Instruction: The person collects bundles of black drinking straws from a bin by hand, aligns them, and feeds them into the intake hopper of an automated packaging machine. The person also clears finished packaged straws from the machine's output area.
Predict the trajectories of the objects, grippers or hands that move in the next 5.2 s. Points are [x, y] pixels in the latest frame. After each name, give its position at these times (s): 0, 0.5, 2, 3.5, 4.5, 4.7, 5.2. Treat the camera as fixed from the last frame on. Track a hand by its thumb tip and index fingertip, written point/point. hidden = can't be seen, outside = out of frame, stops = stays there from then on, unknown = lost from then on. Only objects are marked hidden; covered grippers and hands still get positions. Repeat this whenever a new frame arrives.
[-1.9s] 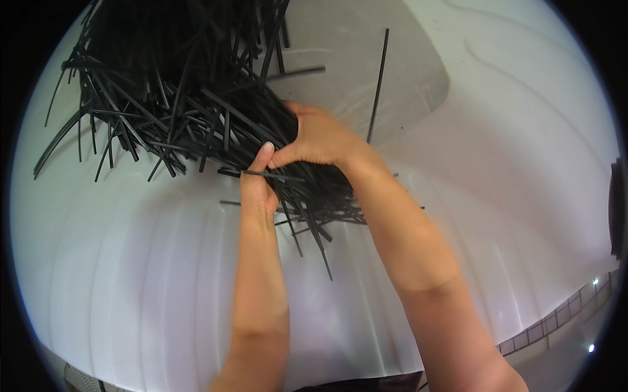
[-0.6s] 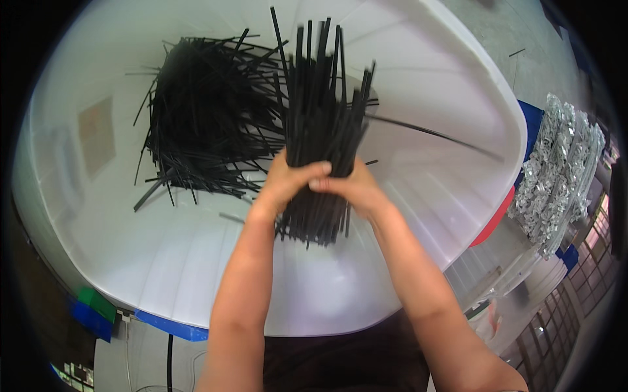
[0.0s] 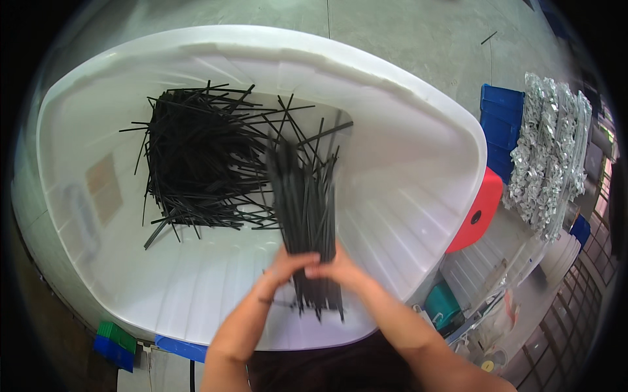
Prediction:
bundle of black straws: [308, 225] [312, 253] outside outside outside stops
left hand: [318, 256]/[317, 233] [324, 289]/[322, 256] outside outside outside stops
right hand: [309, 271]/[312, 227] [303, 291]/[332, 238] outside outside outside outside outside

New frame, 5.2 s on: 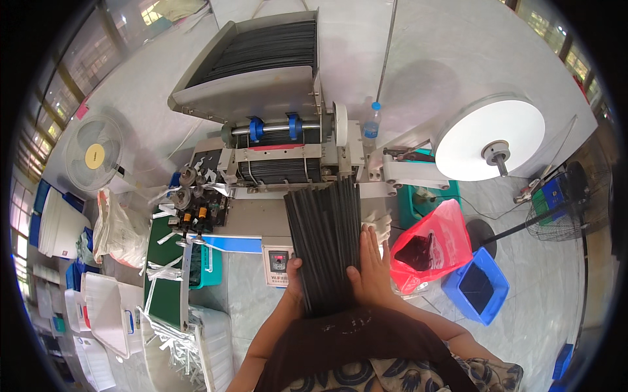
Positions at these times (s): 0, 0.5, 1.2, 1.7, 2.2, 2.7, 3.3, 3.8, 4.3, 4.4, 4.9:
bundle of black straws: [326, 247] [325, 252] [327, 258] [330, 258] [322, 268] [317, 259] [341, 252] [334, 257] [334, 248] [328, 251] [226, 97]
left hand: [300, 260]/[327, 241] [297, 267]/[326, 244] [294, 271]/[323, 250] [296, 268]/[324, 252] [286, 272]/[335, 251] [285, 275]/[351, 267] [331, 277]/[345, 258] [307, 287]/[322, 262] [359, 283]/[335, 252] [357, 280]/[335, 254] [249, 74]/[248, 72]
right hand: [348, 268]/[368, 233] [342, 282]/[368, 236] [351, 278]/[353, 235] [355, 292]/[345, 257] [322, 243]/[318, 224] [464, 239]/[474, 221] [342, 275]/[370, 223] [361, 264]/[352, 244] [333, 270]/[322, 244] [326, 271]/[316, 241] [196, 114]/[187, 111]

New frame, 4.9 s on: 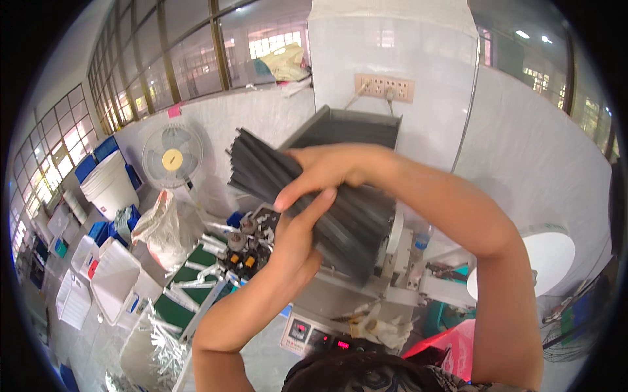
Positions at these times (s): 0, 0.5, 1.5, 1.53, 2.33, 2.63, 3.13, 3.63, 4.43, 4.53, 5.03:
bundle of black straws: [309, 201] [340, 147] hidden hidden hidden hidden hidden hidden hidden hidden hidden
left hand: [331, 193]/[331, 184] [359, 145]/[359, 143] [292, 158]/[282, 140] [292, 157]/[282, 140] [285, 151]/[282, 145] [285, 150]/[282, 144] stops
right hand: [284, 208]/[276, 194] [328, 160]/[333, 142] [357, 152]/[355, 119] [356, 150]/[355, 118] [329, 146]/[328, 130] [316, 159]/[309, 156] [330, 156]/[324, 148] [319, 154]/[315, 150] [338, 154]/[344, 146] [332, 161]/[340, 155] [341, 129]/[347, 132]

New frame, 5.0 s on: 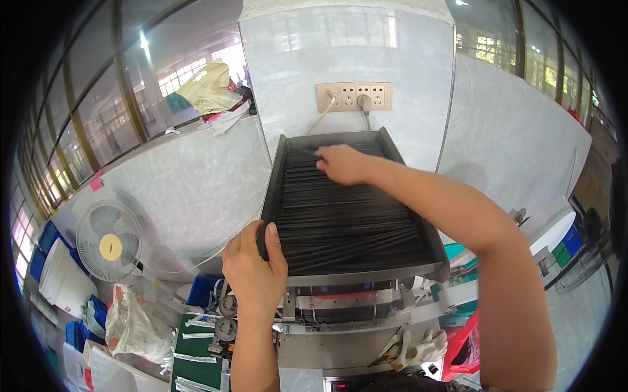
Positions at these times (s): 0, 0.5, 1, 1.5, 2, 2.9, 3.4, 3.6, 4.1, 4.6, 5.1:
single black straw: hidden hidden hidden [359, 139] [357, 135] [358, 130] [456, 137] [493, 202] [522, 315] [520, 318] [497, 318]
single black straw: hidden hidden hidden hidden hidden hidden [403, 74] [479, 158] [538, 322] [539, 314] [497, 316]
single black straw: hidden hidden hidden hidden hidden hidden hidden hidden hidden [343, 150] [379, 235]
left hand: [272, 230]/[260, 226] [272, 231]/[260, 226] [273, 228]/[264, 225] [278, 235]/[266, 232] [280, 237]/[266, 233] [278, 235]/[267, 233] [304, 220]/[306, 208] [368, 197]/[375, 192] [376, 197]/[384, 193] [351, 119]/[358, 98] [265, 146]/[264, 119]
right hand: [317, 168]/[322, 167] [336, 198]/[331, 181] [335, 195]/[346, 196] [365, 152]/[365, 160] [366, 149]/[369, 155] [350, 148]/[352, 150] [452, 78]/[448, 78] [563, 191]/[559, 181] [543, 305]/[541, 304] [533, 300]/[521, 310] [452, 323]/[446, 290]

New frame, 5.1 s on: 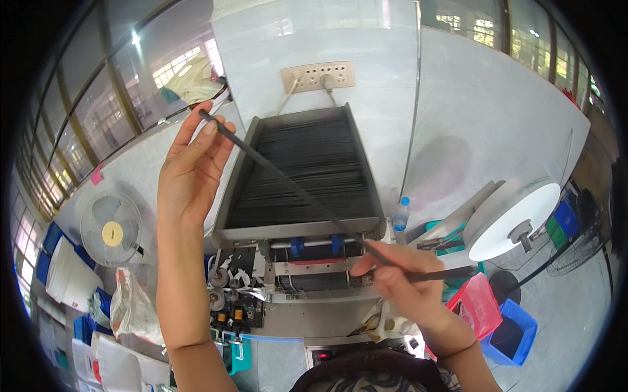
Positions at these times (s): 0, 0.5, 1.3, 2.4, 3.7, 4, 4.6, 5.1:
single black straw: [432, 276] [430, 259] [409, 181] hidden hidden hidden hidden hidden
single black straw: [432, 274] [434, 258] [411, 183] hidden hidden hidden hidden hidden
single black straw: [289, 183] [324, 178] hidden hidden hidden hidden hidden hidden
left hand: [207, 125]/[212, 104] [212, 149]/[224, 138] [297, 201]/[287, 203] unknown
right hand: [379, 275]/[368, 240] [445, 224]/[417, 207] [395, 183]/[398, 162] [429, 350]/[425, 349] outside outside outside [197, 390]/[193, 373]

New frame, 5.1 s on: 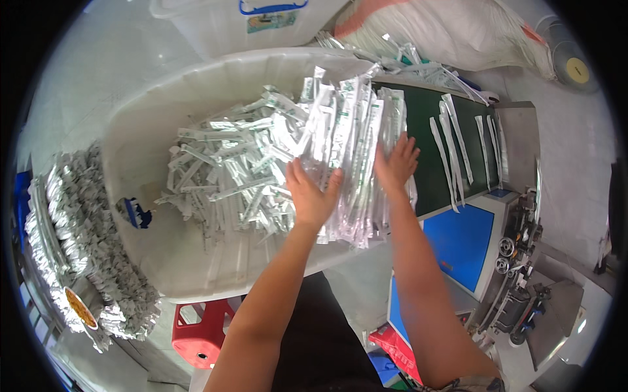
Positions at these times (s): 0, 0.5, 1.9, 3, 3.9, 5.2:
bunch of white wrapped straws: [353, 162] [329, 155] [313, 161] [329, 153] [312, 161] hidden
single white wrapped straw: hidden hidden [239, 123] [198, 125] hidden hidden
left hand: [341, 177]/[296, 161] [299, 155]/[284, 167] [267, 137]/[259, 139] [160, 151]/[165, 159] [290, 222]/[287, 222] [312, 347]/[297, 342]
right hand: [372, 144]/[407, 135] [305, 163]/[345, 137] [313, 184]/[342, 145] [319, 184]/[332, 152] [308, 222]/[308, 198] [316, 251]/[307, 235]

